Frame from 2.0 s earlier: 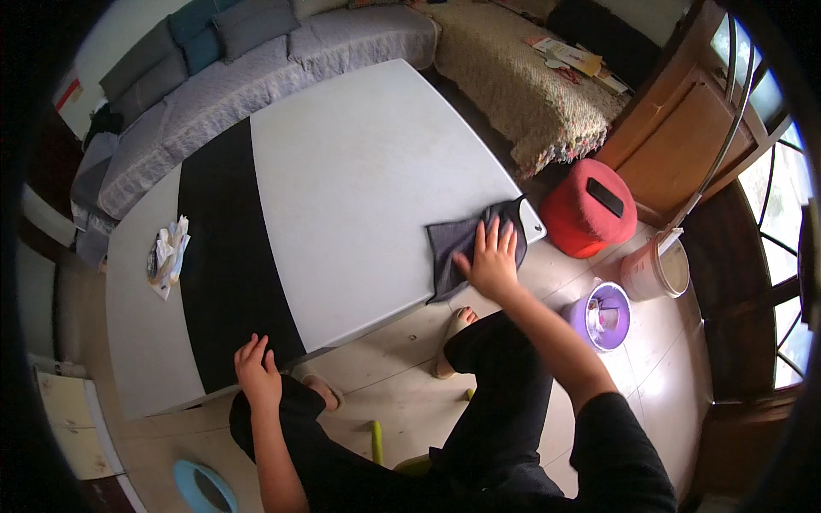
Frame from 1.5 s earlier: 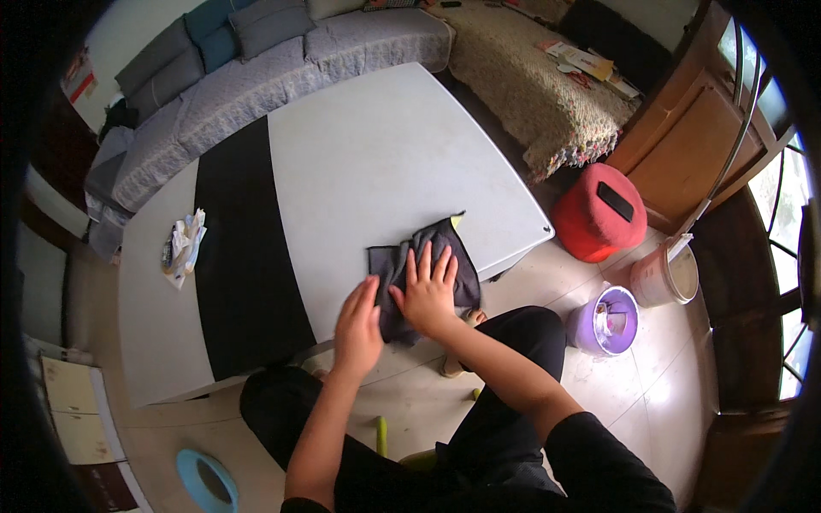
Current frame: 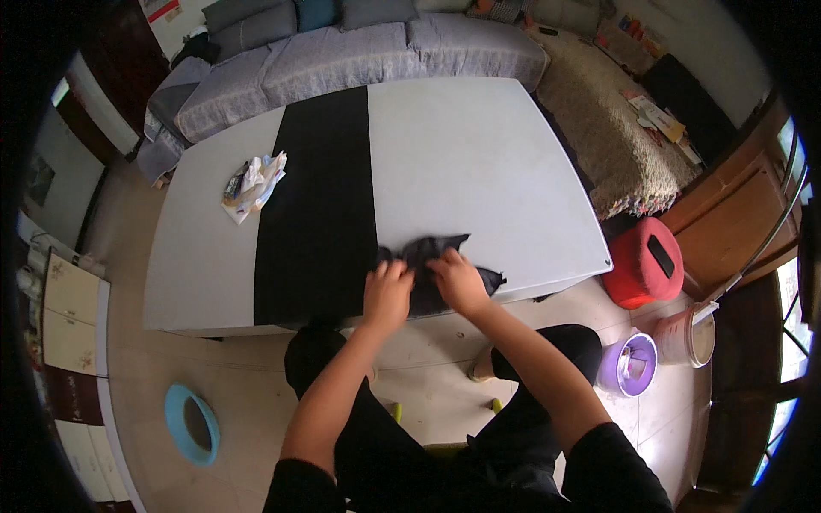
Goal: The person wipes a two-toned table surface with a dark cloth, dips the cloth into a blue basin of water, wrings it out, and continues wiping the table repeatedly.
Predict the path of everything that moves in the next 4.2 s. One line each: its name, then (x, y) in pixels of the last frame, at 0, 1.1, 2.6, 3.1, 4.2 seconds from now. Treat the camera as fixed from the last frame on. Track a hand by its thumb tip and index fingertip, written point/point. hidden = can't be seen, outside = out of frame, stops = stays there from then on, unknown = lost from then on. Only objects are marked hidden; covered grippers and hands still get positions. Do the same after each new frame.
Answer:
dark grey cloth with yellow underside: (430, 272) (401, 286) (439, 272) (376, 272) (428, 240)
left hand: (409, 285)/(411, 276) (379, 306)/(389, 292) (434, 287)/(426, 259) (369, 268)/(364, 244) (421, 262)/(418, 235)
right hand: (437, 280)/(432, 267) (413, 280)/(413, 271) (463, 288)/(459, 266) (404, 263)/(401, 237) (446, 255)/(442, 231)

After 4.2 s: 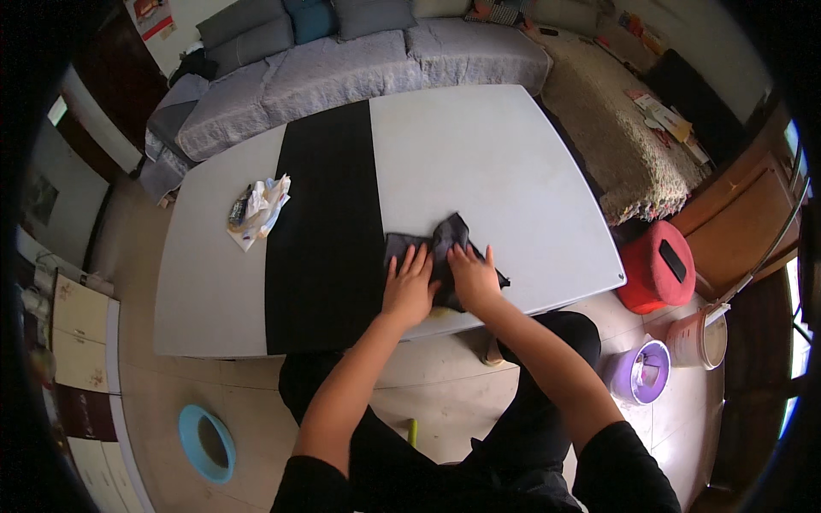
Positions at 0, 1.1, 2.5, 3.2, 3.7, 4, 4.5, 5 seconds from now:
dark grey cloth with yellow underside: (440, 263) (429, 240) (387, 277) (358, 286) (350, 297) (357, 312) (352, 299) (351, 289)
left hand: (434, 285)/(429, 258) (425, 245)/(418, 224) (374, 274)/(366, 254) (337, 274)/(326, 254) (334, 284)/(324, 263) (342, 325)/(328, 304) (335, 304)/(329, 285) (334, 278)/(325, 266)
right hand: (459, 277)/(454, 252) (435, 244)/(434, 222) (393, 266)/(383, 248) (369, 297)/(362, 275) (372, 321)/(364, 296) (382, 327)/(371, 301) (374, 322)/(365, 295) (374, 318)/(361, 293)

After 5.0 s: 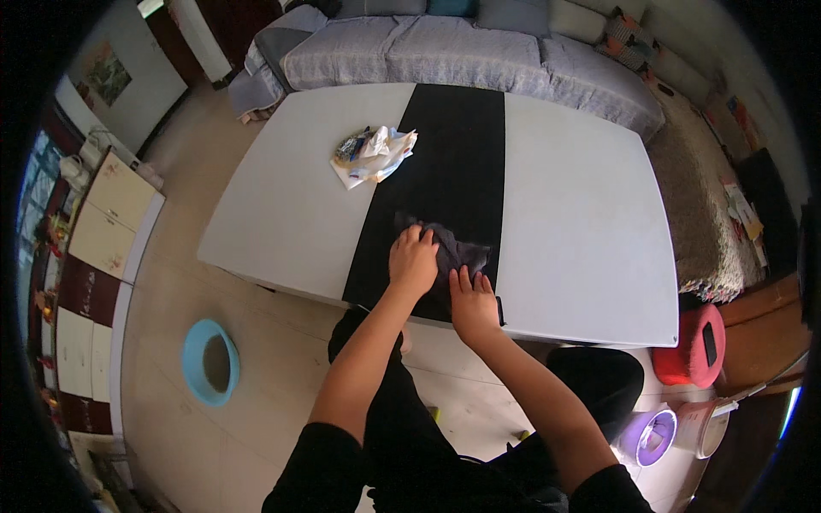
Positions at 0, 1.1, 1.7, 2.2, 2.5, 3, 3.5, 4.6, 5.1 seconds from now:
dark grey cloth with yellow underside: (448, 263) (448, 251) (430, 246) (535, 289) (546, 299) (517, 298) (508, 297) (482, 298) (639, 318)
left hand: (434, 247)/(427, 232) (430, 222)/(425, 214) (426, 236)/(426, 215) (531, 309)/(530, 286) (537, 318)/(537, 294) (506, 316)/(505, 283) (477, 316)/(494, 291) (456, 321)/(470, 293) (623, 338)/(635, 308)
right hand: (460, 298)/(456, 270) (451, 295)/(449, 266) (460, 290)/(448, 263) (558, 323)/(554, 298) (551, 335)/(554, 313) (539, 336)/(535, 310) (507, 331)/(505, 309) (500, 332)/(500, 308) (653, 349)/(656, 325)

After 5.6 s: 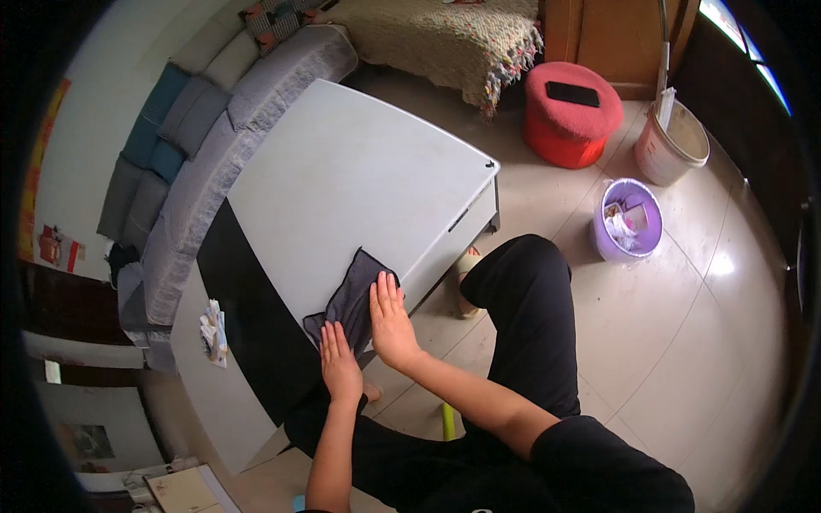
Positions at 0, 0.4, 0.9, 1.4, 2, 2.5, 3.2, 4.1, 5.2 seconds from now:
dark grey cloth with yellow underside: (353, 303) (423, 223) (379, 280) (358, 300) (376, 281) (358, 292) (328, 344) (351, 308) (414, 237)
left hand: (350, 345)/(337, 319) (418, 259)/(404, 227) (362, 319)/(360, 292) (354, 337)/(346, 311) (381, 298)/(366, 276) (347, 306)/(327, 284) (338, 369)/(321, 341) (359, 332)/(343, 304) (421, 254)/(404, 224)
right hand: (379, 313)/(378, 281) (455, 229)/(448, 197) (419, 276)/(409, 254) (396, 289)/(388, 273) (491, 162)/(505, 159) (500, 159)/(507, 158) (384, 307)/(365, 295) (395, 328)/(370, 307) (524, 277)/(521, 270)

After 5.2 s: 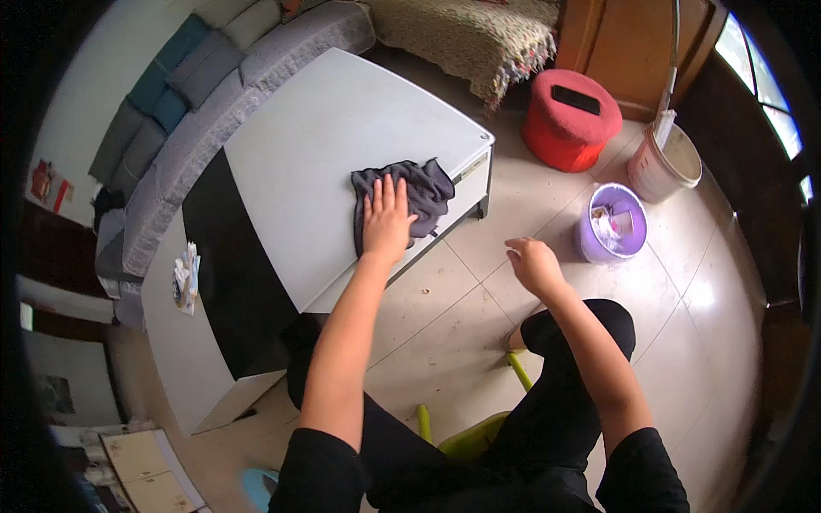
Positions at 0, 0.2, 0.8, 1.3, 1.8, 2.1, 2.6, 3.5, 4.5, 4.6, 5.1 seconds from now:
dark grey cloth with yellow underside: (405, 201) (366, 239) (454, 168) (467, 147) (461, 215) (413, 240) (437, 215) (422, 238) (408, 258) (381, 284) (358, 249)
left hand: (410, 219)/(398, 186) (362, 261)/(359, 225) (434, 186)/(442, 154) (471, 154)/(471, 122) (445, 222)/(460, 207) (408, 245)/(420, 230) (425, 229)/(447, 211) (422, 241)/(422, 227) (434, 261)/(433, 242) (411, 281)/(411, 262) (337, 276)/(368, 260)
right hand: (509, 254)/(506, 248) (525, 267)/(524, 267) (561, 240)/(559, 238) (568, 244)/(565, 242) (565, 237)/(562, 233) (568, 221)/(565, 219) (566, 225)/(563, 223) (522, 204)/(517, 205) (534, 200)/(530, 199) (527, 202)/(524, 200) (516, 206)/(516, 204)

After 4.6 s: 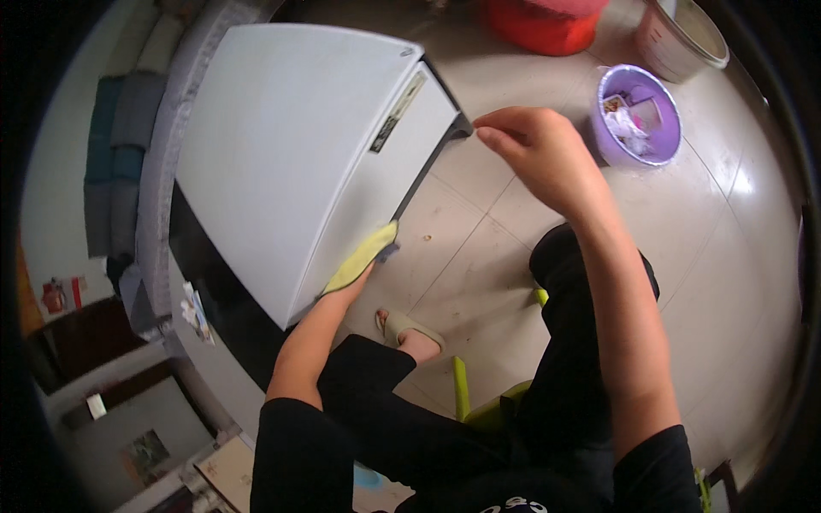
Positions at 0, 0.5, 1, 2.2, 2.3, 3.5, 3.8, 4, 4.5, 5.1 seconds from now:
dark grey cloth with yellow underside: (363, 258) (317, 238) (294, 297) (266, 350) (265, 361) (273, 322) (286, 271) (282, 266) (287, 251) (321, 206)
left hand: (394, 245)/(391, 220) (309, 273)/(331, 247) (295, 328)/(276, 294) (285, 368)/(255, 351) (284, 375)/(254, 361) (291, 314)/(272, 304) (321, 283)/(287, 256) (316, 286)/(272, 266) (315, 274)/(288, 255) (528, 381)/(528, 387)
right hand: (489, 133)/(487, 126) (479, 138)/(482, 131) (470, 135)/(472, 130) (426, 219)/(429, 207) (428, 239)/(432, 227) (318, 351)/(308, 343) (307, 288)/(276, 271) (297, 278)/(271, 259) (311, 244)/(291, 217) (327, 222)/(302, 202)

